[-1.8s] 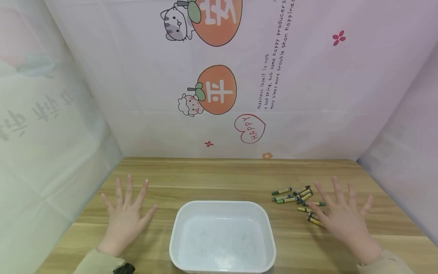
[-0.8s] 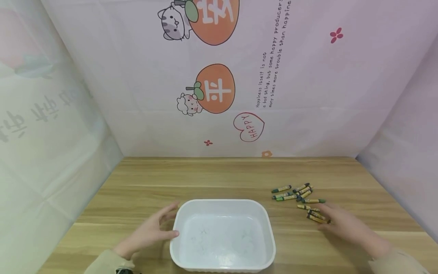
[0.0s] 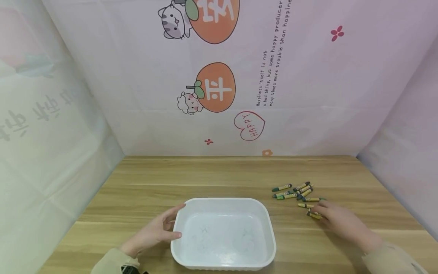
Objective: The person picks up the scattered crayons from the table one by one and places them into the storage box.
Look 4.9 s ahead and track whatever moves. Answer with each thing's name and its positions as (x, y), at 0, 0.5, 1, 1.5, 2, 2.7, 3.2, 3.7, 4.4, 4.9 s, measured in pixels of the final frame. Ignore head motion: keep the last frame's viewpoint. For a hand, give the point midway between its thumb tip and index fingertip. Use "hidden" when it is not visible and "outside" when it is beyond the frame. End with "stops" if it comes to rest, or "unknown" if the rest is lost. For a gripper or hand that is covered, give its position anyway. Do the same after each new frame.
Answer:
yellow crayon: (318, 217) (317, 217) (285, 198) (210, 212) (204, 227) stops
right hand: (320, 217) (318, 217) (285, 198) (212, 212) (205, 226) (203, 218) (219, 205) (269, 205) (315, 212) (318, 215)

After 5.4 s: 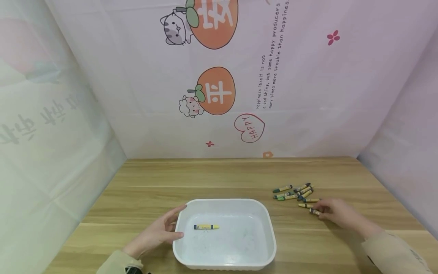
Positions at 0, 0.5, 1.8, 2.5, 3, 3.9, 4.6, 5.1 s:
yellow crayon: (321, 214) (302, 201) (207, 226) stops
right hand: (320, 215) (298, 200) (204, 227) (206, 233) (203, 226) (239, 205) (290, 200) (313, 204)

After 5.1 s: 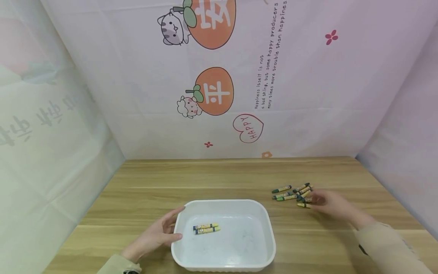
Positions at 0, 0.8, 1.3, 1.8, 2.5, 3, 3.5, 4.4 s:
lemon-yellow crayon: (309, 205) (309, 205) (309, 208) (304, 207) (250, 191) (207, 208) (204, 230) (207, 235)
right hand: (312, 205) (312, 207) (312, 210) (304, 207) (252, 193) (208, 209) (204, 231) (208, 233)

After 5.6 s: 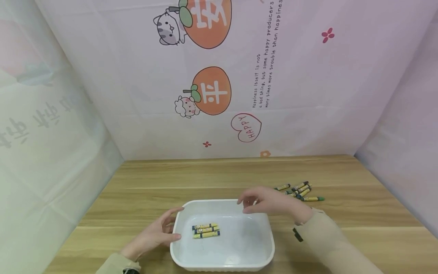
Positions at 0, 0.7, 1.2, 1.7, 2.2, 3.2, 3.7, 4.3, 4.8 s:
green crayon: (313, 199) hidden hidden (313, 197) (313, 199) (276, 184) (223, 190) (206, 229) (209, 236)
right hand: (245, 208) (291, 198) (307, 199) (312, 198) (311, 201) (275, 186) (223, 193) (204, 227) (207, 237)

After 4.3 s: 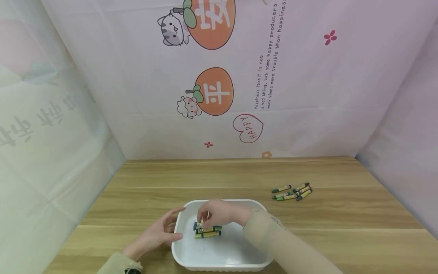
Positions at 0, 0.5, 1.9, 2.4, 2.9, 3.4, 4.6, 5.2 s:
green crayon: (207, 228) (210, 236) (212, 245) stops
right hand: (205, 226) (208, 237) (215, 215) (257, 199) (288, 198) (301, 200) (309, 204) (299, 201)

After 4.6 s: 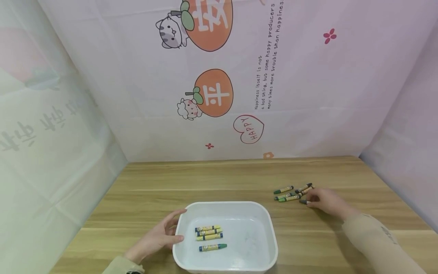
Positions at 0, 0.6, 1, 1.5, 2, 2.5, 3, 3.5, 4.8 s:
blue crayon: (310, 202) (304, 199) (263, 188) (206, 215) (208, 243) stops
right hand: (311, 205) (301, 202) (262, 189) (205, 217) (208, 239) (207, 233) (226, 211) (272, 197) (290, 202)

